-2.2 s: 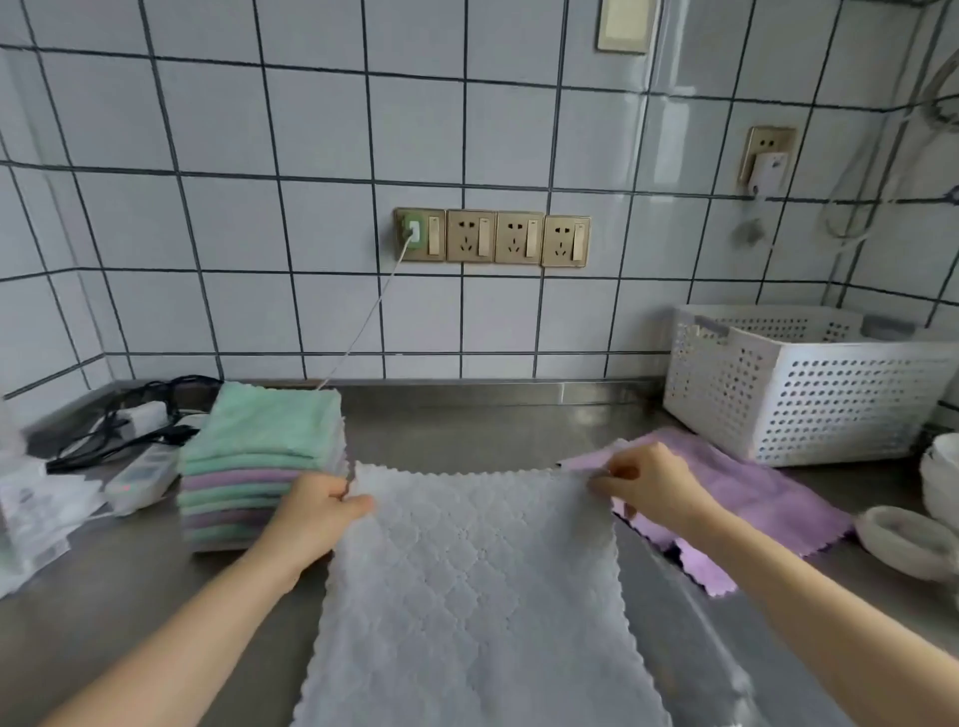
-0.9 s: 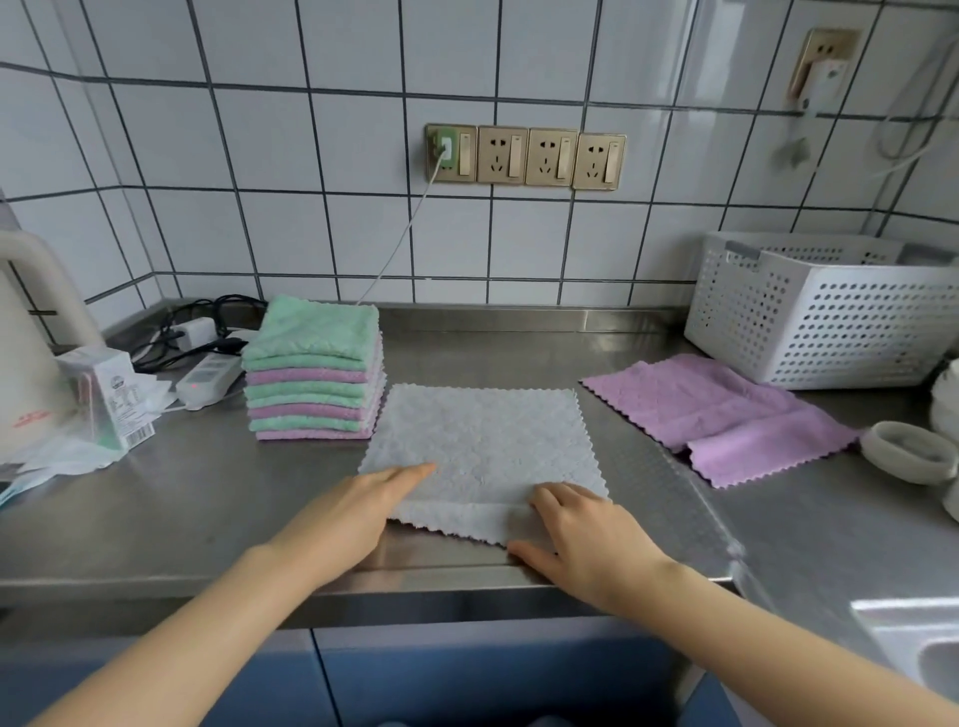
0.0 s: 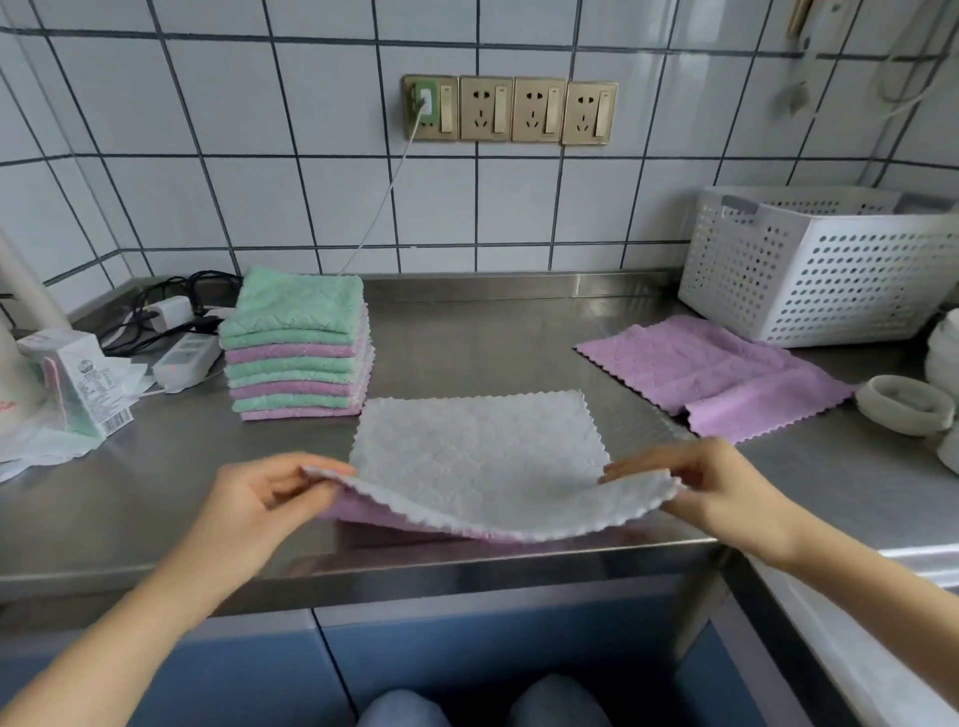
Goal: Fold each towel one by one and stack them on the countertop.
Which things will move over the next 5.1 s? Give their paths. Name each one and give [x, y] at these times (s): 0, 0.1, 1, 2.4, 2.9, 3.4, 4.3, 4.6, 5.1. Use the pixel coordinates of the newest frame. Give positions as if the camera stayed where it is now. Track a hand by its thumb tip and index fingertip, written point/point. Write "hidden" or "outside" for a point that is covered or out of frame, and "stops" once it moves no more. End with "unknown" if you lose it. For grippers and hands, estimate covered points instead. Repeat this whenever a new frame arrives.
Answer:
pink and grey towel: [482, 472] [476, 453] [473, 445] [477, 441] [478, 437] [478, 437] [538, 482] [541, 499] [518, 443]
left hand: [332, 492]/[352, 476] [340, 436]/[350, 423] [355, 423]/[356, 409] [357, 427]/[353, 399] [503, 497]/[504, 451] [492, 524]/[478, 460] [516, 545]/[543, 502] [462, 528]/[497, 500] [469, 441]/[454, 458]
right hand: [631, 496]/[613, 498] [615, 433]/[621, 458] [579, 398]/[586, 425] [594, 401]/[589, 402] [520, 481]/[503, 469] [605, 493]/[591, 483] [605, 539]/[563, 495] [612, 513]/[578, 502] [563, 422]/[590, 452]

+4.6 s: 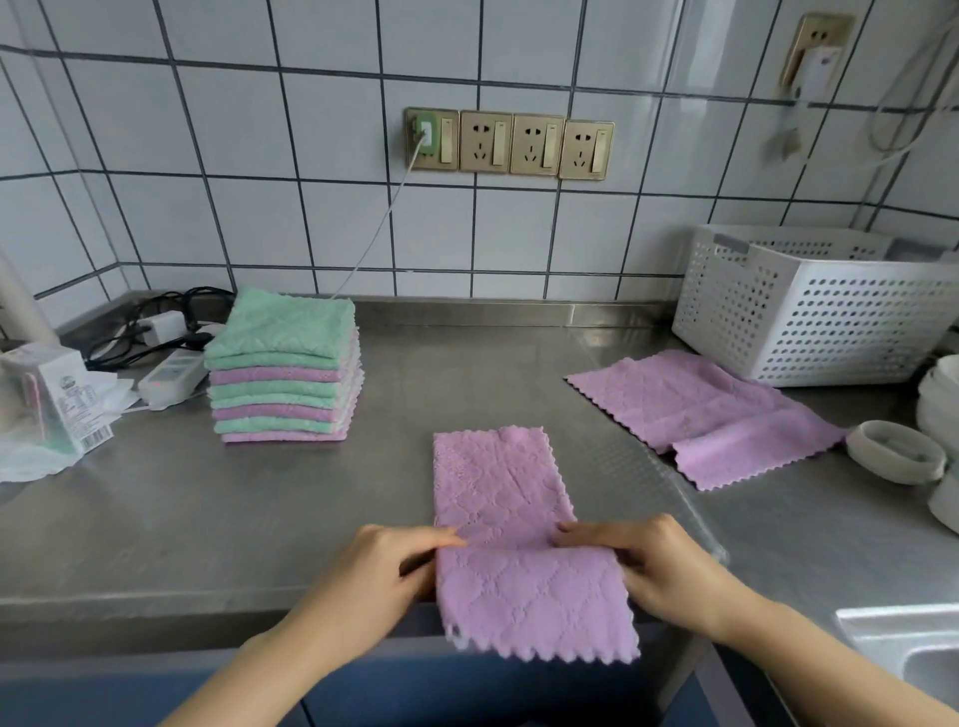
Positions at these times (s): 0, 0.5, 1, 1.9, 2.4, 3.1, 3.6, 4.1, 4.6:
pink and grey towel: [517, 540] [499, 477] [505, 475] [499, 471] [319, 274] [281, 313] stops
left hand: [435, 566]/[473, 538] [451, 472]/[435, 490] [449, 480]/[446, 457] [475, 468]/[428, 440] [272, 276]/[257, 246] [230, 311]/[247, 290] [228, 296]/[238, 276] [534, 415]/[544, 409] [667, 460]/[686, 444]
right hand: [591, 556]/[556, 543] [547, 456]/[573, 489] [558, 440]/[570, 448] [546, 474]/[545, 435] [377, 310]/[363, 268] [338, 327]/[323, 293] [410, 344]/[403, 330] [661, 461]/[669, 447] [709, 485]/[691, 463]

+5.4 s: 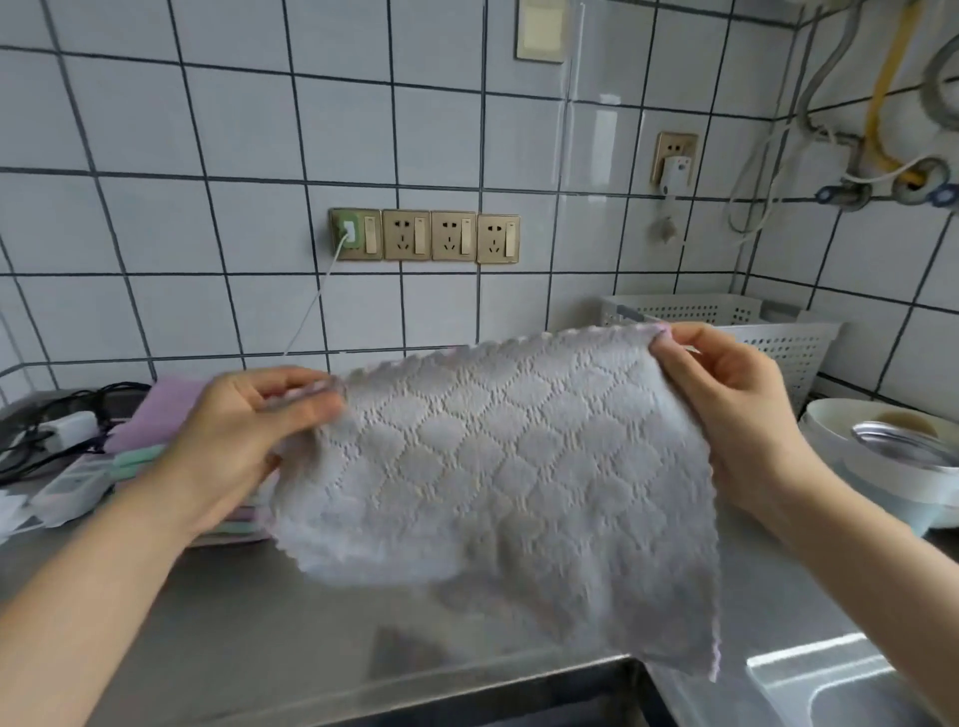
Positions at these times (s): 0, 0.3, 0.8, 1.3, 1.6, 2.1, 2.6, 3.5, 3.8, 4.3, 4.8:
pink and grey towel: [502, 472] [436, 582] [400, 547] [400, 547] [400, 547] [408, 600] [419, 572] [407, 573] [407, 573] [402, 588] [419, 633]
left hand: [343, 407]/[344, 389] [297, 458]/[288, 448] [332, 463]/[325, 417] [386, 652]/[407, 615] [278, 697]/[347, 640] [240, 638]/[247, 637] [291, 545]/[285, 566] [412, 672]/[412, 582] [329, 702]/[346, 608] [477, 679]/[481, 597] [354, 687]/[418, 627]
right hand: [661, 331]/[644, 345] [562, 428]/[563, 450] [508, 471]/[505, 450] [455, 629]/[438, 579] [540, 611]/[473, 584] [597, 592]/[600, 607] [530, 515]/[534, 538] [454, 622]/[429, 598] [529, 626]/[500, 609] [489, 625]/[483, 634] [533, 627]/[503, 584]

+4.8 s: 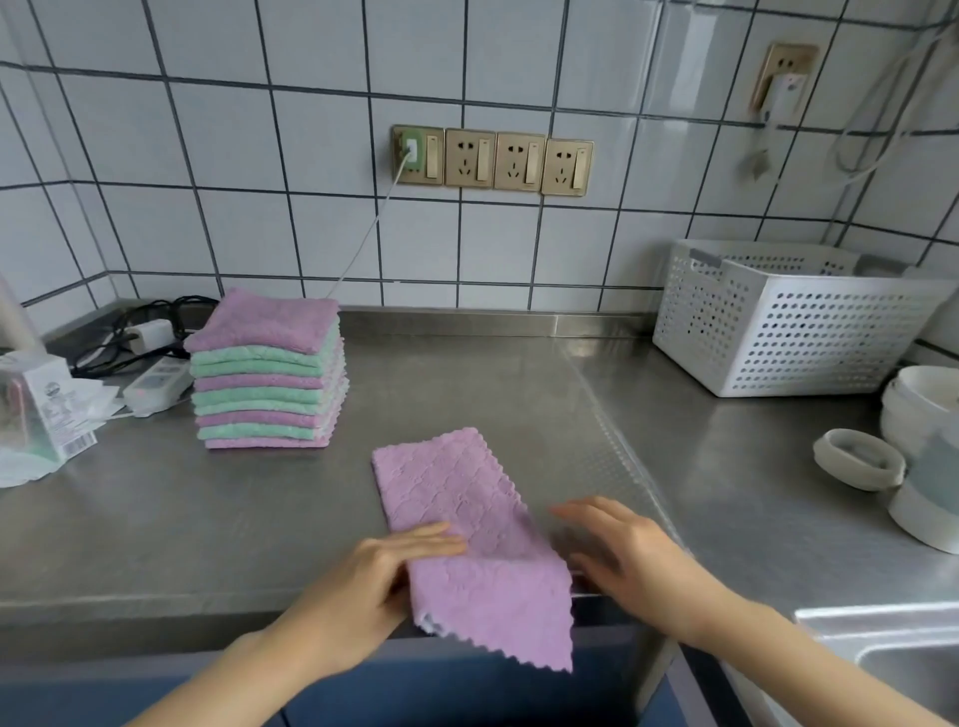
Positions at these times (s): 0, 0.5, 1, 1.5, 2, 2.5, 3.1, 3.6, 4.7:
pink and grey towel: [472, 540] [453, 543] [438, 487] [438, 485] [430, 487] [437, 482] [260, 261] [261, 317] [276, 291]
left hand: [407, 579]/[470, 535] [371, 578]/[420, 540] [384, 491]/[377, 511] [387, 452]/[371, 474] [357, 466]/[368, 455] [412, 470]/[400, 445] [216, 240]/[189, 221] [217, 299]/[208, 292] [205, 331]/[195, 313]
right hand: [579, 550]/[552, 509] [522, 552]/[488, 534] [483, 439]/[496, 461] [490, 440]/[503, 456] [496, 499]/[491, 481] [486, 461]/[500, 483] [321, 257]/[297, 239] [314, 307]/[300, 302] [326, 318]/[316, 299]

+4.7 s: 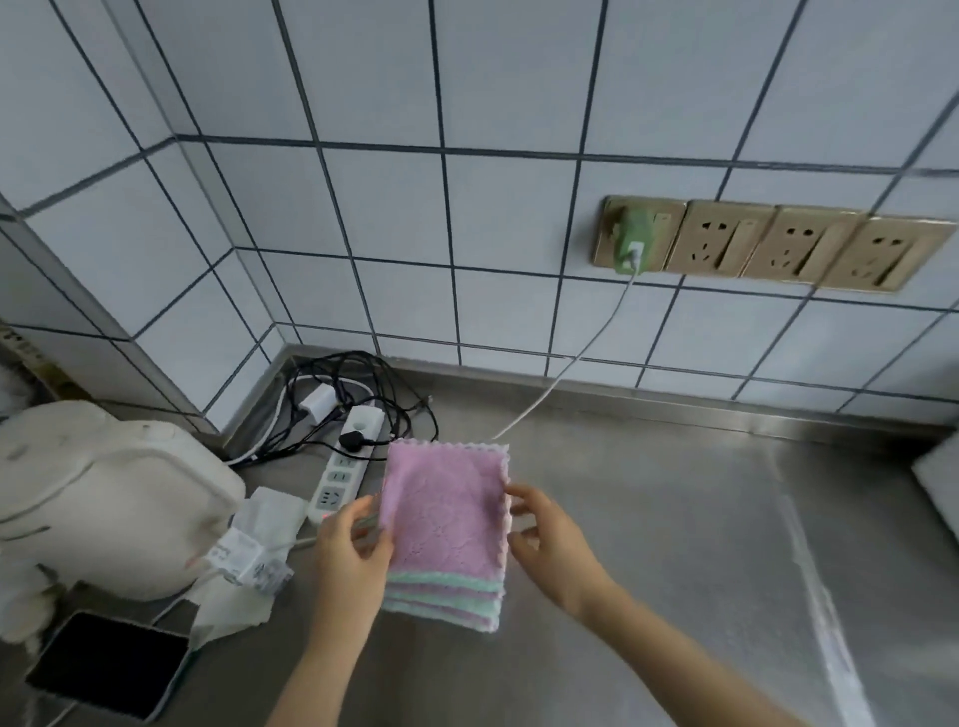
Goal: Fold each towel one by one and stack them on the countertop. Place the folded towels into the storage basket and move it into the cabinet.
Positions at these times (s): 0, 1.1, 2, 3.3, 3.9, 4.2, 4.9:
pink and grey towel: [445, 510] [445, 510] [445, 510] [445, 510] [445, 510] [445, 510] [447, 535]
white perforated plastic basket: [943, 480] [943, 480] outside [786, 554] [821, 547] stops
left hand: [387, 534]/[375, 500] outside outside [654, 485]/[646, 477] [471, 475]/[476, 458] [405, 481]/[387, 476] [422, 525]/[410, 526]
right hand: [512, 530]/[498, 487] outside outside outside [626, 464]/[620, 430] [488, 504]/[512, 516] [471, 585]/[472, 589]

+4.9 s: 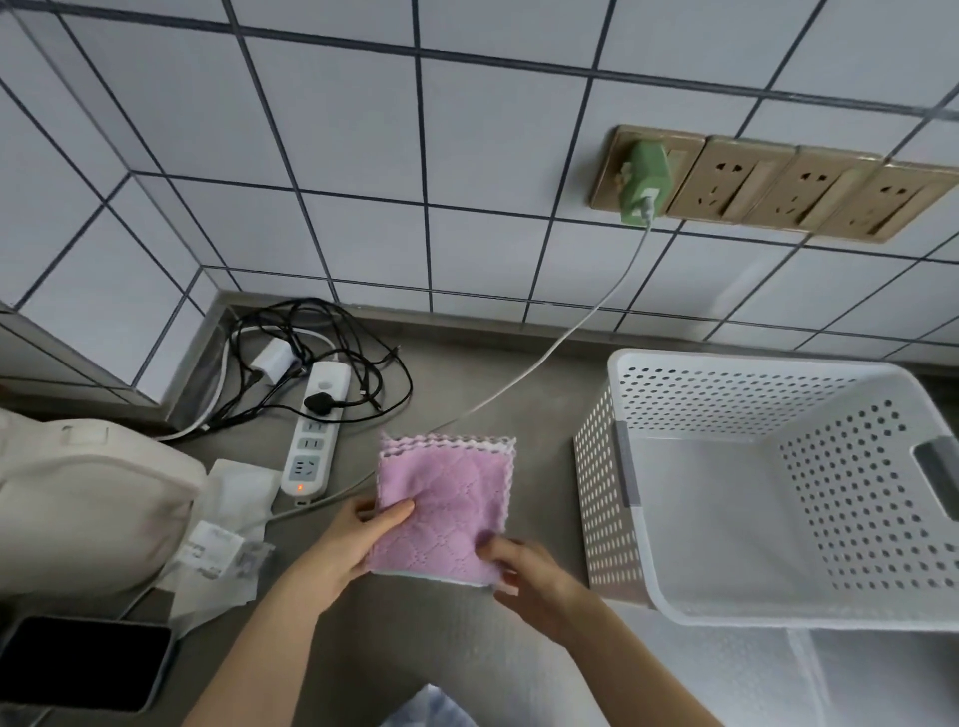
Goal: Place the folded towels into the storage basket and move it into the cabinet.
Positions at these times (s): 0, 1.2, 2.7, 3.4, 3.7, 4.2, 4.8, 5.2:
pink and grey towel: [442, 507] [747, 425] [719, 461] [736, 462] [732, 468] [697, 546] outside outside
stack of folded green and pink towels: [441, 519] [797, 466] [744, 475] [739, 484] [735, 490] [706, 573] outside outside
white perforated plastic basket: [772, 492] [772, 492] [772, 492] [772, 492] [775, 489] [749, 542] outside outside
left hand: [417, 502]/[397, 494] [705, 441]/[637, 403] [688, 496]/[721, 416] [683, 462]/[679, 409] [649, 480]/[618, 453] [591, 558]/[581, 561] outside outside
right hand: [474, 557]/[472, 557] [852, 519]/[747, 489] [747, 513]/[739, 507] outside outside/[952, 462] outside/[944, 457] [581, 612]/[578, 646] outside

